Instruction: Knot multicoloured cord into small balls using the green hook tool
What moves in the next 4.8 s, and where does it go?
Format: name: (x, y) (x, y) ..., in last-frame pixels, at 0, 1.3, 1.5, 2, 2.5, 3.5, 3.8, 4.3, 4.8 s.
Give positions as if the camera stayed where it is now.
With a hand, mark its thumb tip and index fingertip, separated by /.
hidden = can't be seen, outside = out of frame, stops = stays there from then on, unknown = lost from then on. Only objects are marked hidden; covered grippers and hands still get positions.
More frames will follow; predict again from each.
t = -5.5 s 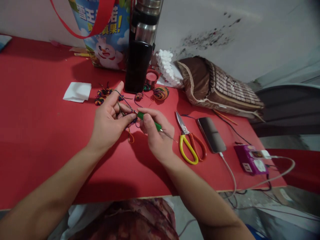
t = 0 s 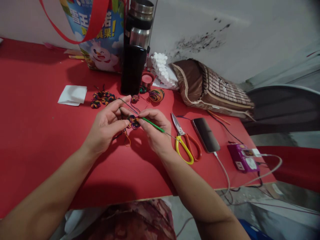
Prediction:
green-handled hook tool: (153, 125) (143, 127) (146, 126) (152, 125) (154, 127) (153, 127) (152, 126) (152, 122) (150, 125)
multicoloured knotted cord piece: (133, 122) (130, 123) (127, 122) (118, 120) (117, 121) (113, 119) (118, 122) (130, 122) (130, 121)
left hand: (133, 121)/(132, 98) (136, 119)/(130, 99) (134, 120)/(129, 97) (125, 116)/(126, 96) (120, 117)/(128, 99) (118, 118)/(128, 101) (126, 119)/(131, 101) (140, 125)/(138, 102) (141, 128)/(136, 99)
right hand: (137, 120)/(141, 116) (136, 126)/(130, 114) (138, 125)/(131, 115) (143, 123)/(134, 116) (143, 125)/(135, 119) (143, 124)/(134, 120) (145, 122)/(137, 119) (141, 119)/(138, 114) (135, 120)/(132, 115)

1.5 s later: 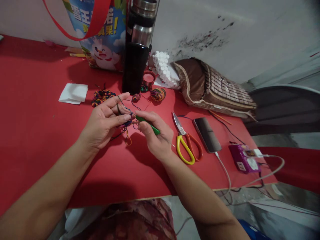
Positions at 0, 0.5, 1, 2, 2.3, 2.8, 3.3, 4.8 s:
green-handled hook tool: (148, 125) (153, 124) (156, 126) (155, 126) (154, 125) (154, 121) (151, 124) (155, 124)
multicoloured knotted cord piece: (128, 121) (119, 118) (118, 119) (114, 117) (119, 121) (131, 121) (132, 120) (135, 121)
left hand: (135, 119)/(130, 95) (126, 115)/(128, 95) (121, 116)/(129, 98) (119, 117)/(130, 100) (128, 118)/(132, 99) (142, 124)/(140, 100) (143, 127)/(137, 98) (137, 119)/(134, 101)
right hand: (139, 124)/(132, 113) (144, 122)/(136, 115) (145, 124)/(137, 118) (144, 123)/(136, 119) (147, 121)/(139, 118) (142, 118)/(139, 113) (136, 119)/(133, 114) (142, 117)/(137, 113)

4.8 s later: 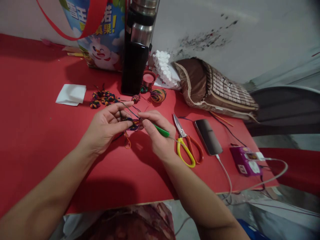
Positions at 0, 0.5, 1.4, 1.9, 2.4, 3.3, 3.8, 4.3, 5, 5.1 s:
green-handled hook tool: (155, 127) (155, 128) (156, 127) (149, 132) (149, 133) (157, 134) (152, 129) (155, 131) (161, 119) (160, 119)
multicoloured knotted cord piece: (134, 124) (131, 127) (129, 125) (130, 128) (129, 130) (113, 123) (130, 127) (132, 126) (149, 117) (149, 117)
left hand: (136, 122)/(133, 104) (137, 132)/(137, 111) (135, 123)/(134, 104) (137, 123)/(134, 103) (137, 126)/(136, 105) (119, 119)/(128, 104) (140, 130)/(140, 108) (138, 132)/(139, 105) (142, 135)/(144, 112) (143, 134)/(144, 113)
right hand: (141, 121)/(136, 116) (139, 124)/(139, 124) (141, 120)/(137, 120) (138, 126)/(132, 118) (138, 129)/(131, 121) (142, 127)/(135, 127) (139, 126)/(133, 121) (139, 124)/(136, 121) (149, 113)/(149, 110) (149, 113)/(148, 111)

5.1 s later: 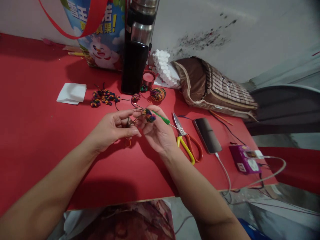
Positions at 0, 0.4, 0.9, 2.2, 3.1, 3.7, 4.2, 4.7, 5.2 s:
green-handled hook tool: (160, 117) (161, 116) (152, 130) (149, 123) (154, 120) (157, 122) stops
multicoloured knotted cord piece: (149, 115) (152, 113) (132, 125) (129, 123) stops
left hand: (143, 132)/(144, 112) (138, 130)/(142, 112) (138, 124)/(137, 109) (134, 122)/(135, 105) (134, 118)/(132, 102) (134, 119)/(133, 103) (133, 121)/(135, 105) (137, 121)/(135, 104) (137, 120)/(134, 102)
right hand: (149, 111)/(148, 109) (150, 110)/(148, 112) (137, 122)/(133, 122) (133, 121)/(135, 115) (141, 115)/(138, 112) (151, 111)/(140, 120) (151, 112)/(141, 119) (153, 111)/(142, 117) (154, 110)/(142, 116)

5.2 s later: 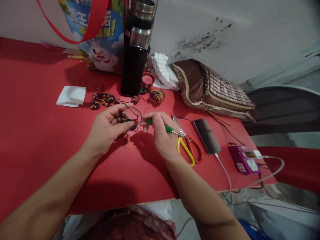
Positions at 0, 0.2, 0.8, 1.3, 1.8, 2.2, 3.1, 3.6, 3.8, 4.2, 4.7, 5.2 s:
green-handled hook tool: (159, 125) (160, 128) (162, 128) (162, 128) (162, 126) (161, 127) (157, 133) (155, 135) (157, 133) (158, 133) (153, 137) (158, 131)
right hand: (154, 113)/(142, 118) (154, 117)/(141, 119) (155, 114)/(141, 124) (155, 114)/(140, 123) (157, 112)/(143, 122) (155, 113)/(142, 123) (147, 121)/(136, 128) (145, 123)/(135, 127) (147, 121)/(136, 126) (147, 122)/(136, 126) (138, 130)/(131, 126) (146, 122)/(136, 123)

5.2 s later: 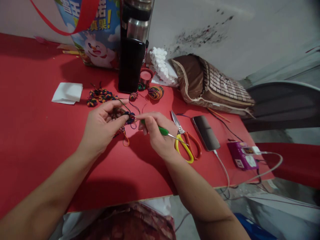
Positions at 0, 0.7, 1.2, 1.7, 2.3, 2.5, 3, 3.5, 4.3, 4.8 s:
green-handled hook tool: (156, 127) (140, 138) (148, 138) (159, 127) (157, 120) (153, 118) (153, 118) (153, 118) (153, 124) (148, 134)
left hand: (132, 116)/(129, 102) (132, 115)/(131, 104) (128, 115)/(134, 100) (129, 119)/(135, 100) (132, 119)/(135, 101) (133, 117)/(132, 99) (132, 112)/(133, 104) (133, 116)/(131, 100) (135, 115)/(130, 102) (138, 119)/(132, 107)
right hand: (144, 118)/(134, 120) (125, 129)/(125, 120) (132, 128)/(129, 126) (143, 116)/(136, 122) (151, 107)/(142, 116) (152, 101)/(142, 112) (152, 100)/(141, 112) (153, 98)/(140, 112) (145, 111)/(136, 117) (135, 127)/(129, 121)

